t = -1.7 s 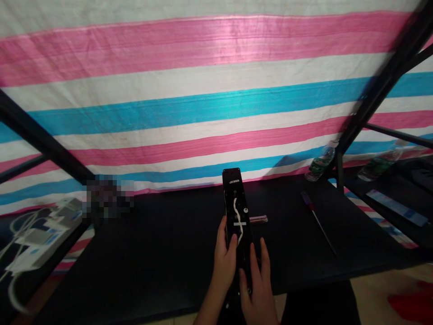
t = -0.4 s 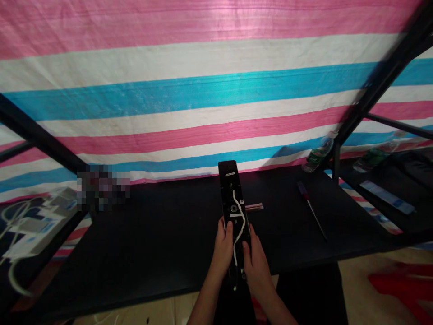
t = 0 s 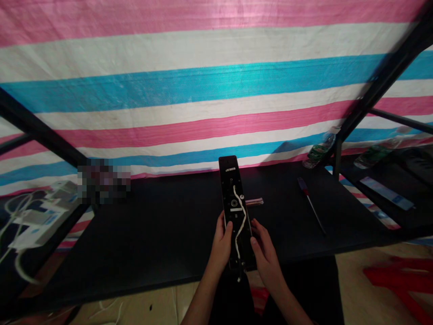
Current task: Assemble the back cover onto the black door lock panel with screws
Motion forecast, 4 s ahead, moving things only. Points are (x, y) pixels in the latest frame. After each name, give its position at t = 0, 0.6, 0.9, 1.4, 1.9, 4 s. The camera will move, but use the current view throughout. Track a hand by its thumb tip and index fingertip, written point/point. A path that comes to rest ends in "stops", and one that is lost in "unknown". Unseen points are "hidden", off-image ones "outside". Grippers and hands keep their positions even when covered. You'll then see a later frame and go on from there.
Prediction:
left hand: (230, 220)/(227, 210) (229, 222)/(227, 210) (232, 223)/(226, 211) (232, 224)/(226, 212) (231, 224)/(226, 212) (198, 222)/(200, 215)
right hand: (254, 240)/(253, 223) (248, 268)/(241, 262) (245, 263)/(240, 269) (251, 271)/(243, 266) (248, 270)/(244, 266) (259, 271)/(259, 250)

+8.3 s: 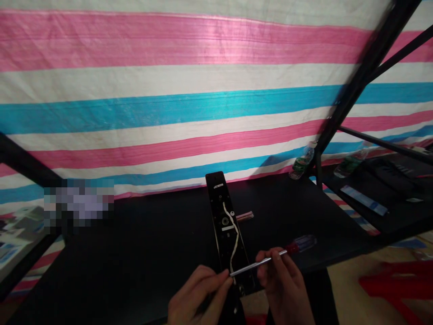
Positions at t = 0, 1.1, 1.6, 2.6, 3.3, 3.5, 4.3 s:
screwdriver with purple and red handle: (281, 253) (236, 154) (234, 157) (236, 157) (262, 189) (265, 198) (279, 256)
right hand: (273, 254)/(269, 255) (228, 157)/(228, 161) (225, 159)/(226, 164) (227, 159)/(228, 163) (250, 191)/(247, 195) (253, 200)/(249, 204) (250, 249)/(244, 243)

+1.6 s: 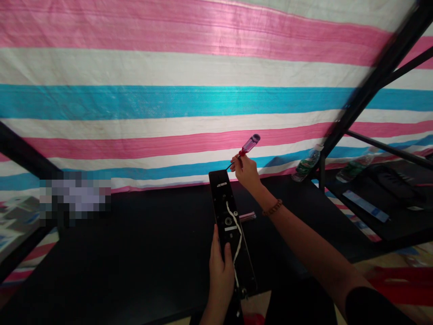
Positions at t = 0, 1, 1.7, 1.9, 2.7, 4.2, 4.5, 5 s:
screwdriver with purple and red handle: (241, 155) (243, 155) (275, 191) (277, 200) (299, 265) (244, 158) (245, 161) (234, 155)
left hand: (225, 241)/(216, 226) (225, 241)/(216, 226) (213, 214)/(209, 207) (214, 224)/(211, 218) (213, 229)/(212, 227) (227, 244)/(217, 230) stops
right hand: (232, 157)/(232, 162) (235, 157)/(234, 161) (262, 192)/(257, 196) (265, 201)/(260, 206) (265, 254)/(261, 248) (235, 160)/(233, 165) (235, 162)/(233, 166) (223, 159)/(227, 162)

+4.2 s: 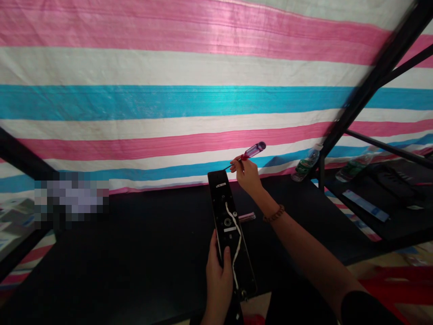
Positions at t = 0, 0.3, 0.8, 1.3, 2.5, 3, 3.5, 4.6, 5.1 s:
screwdriver with purple and red handle: (243, 159) (244, 161) (232, 156) (231, 153) (235, 159) (292, 253) (287, 275) (275, 280) (283, 247)
left hand: (226, 245)/(217, 231) (224, 246)/(216, 232) (224, 247)/(216, 232) (223, 246)/(218, 233) (223, 247)/(218, 232) (191, 234)/(194, 232) (221, 263)/(220, 265) outside (225, 259)/(218, 245)
right hand: (233, 160)/(231, 165) (234, 163)/(232, 167) (222, 159)/(226, 162) (222, 159)/(227, 160) (227, 161)/(230, 166) (274, 246)/(268, 243) (267, 273)/(257, 271) (273, 277)/(269, 273) (265, 243)/(258, 246)

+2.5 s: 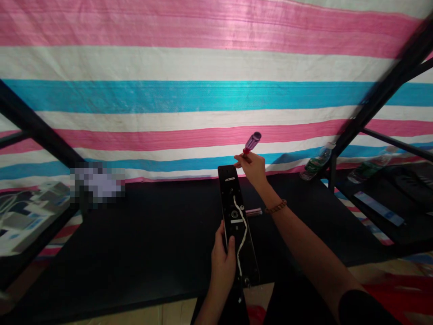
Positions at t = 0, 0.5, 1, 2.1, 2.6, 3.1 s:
screwdriver with purple and red handle: (245, 153) (298, 245) (292, 264) (279, 270) (289, 238) (264, 235)
left hand: (229, 236)/(225, 223) (200, 223)/(203, 221) (228, 249)/(227, 251) (258, 309)/(260, 305) (231, 247)/(225, 234) (229, 245)/(226, 233)
right hand: (236, 155)/(239, 160) (280, 238)/(274, 235) (272, 261)/(263, 259) (277, 267)/(274, 263) (271, 234)/(264, 236) (248, 233)/(244, 236)

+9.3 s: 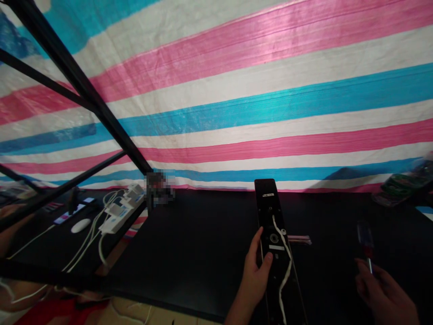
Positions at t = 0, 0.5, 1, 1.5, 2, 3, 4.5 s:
black door lock panel with back cover: (276, 247) (276, 247) (276, 247) (274, 245) (274, 244) (274, 239) hidden
screwdriver with purple and red handle: (370, 265) (375, 267) (360, 268) (328, 275) (320, 268) (281, 265) (270, 273)
left hand: (270, 251)/(262, 229) (270, 254)/(264, 230) (271, 254)/(263, 231) (273, 256)/(260, 242) (273, 256)/(260, 239) (276, 258)/(272, 253) unknown
right hand: (359, 264)/(356, 268) (361, 264)/(360, 271) (329, 258)/(322, 256) (305, 265)/(296, 265) (296, 260)/(287, 261) (270, 258)/(267, 257) (274, 266)/(262, 260)

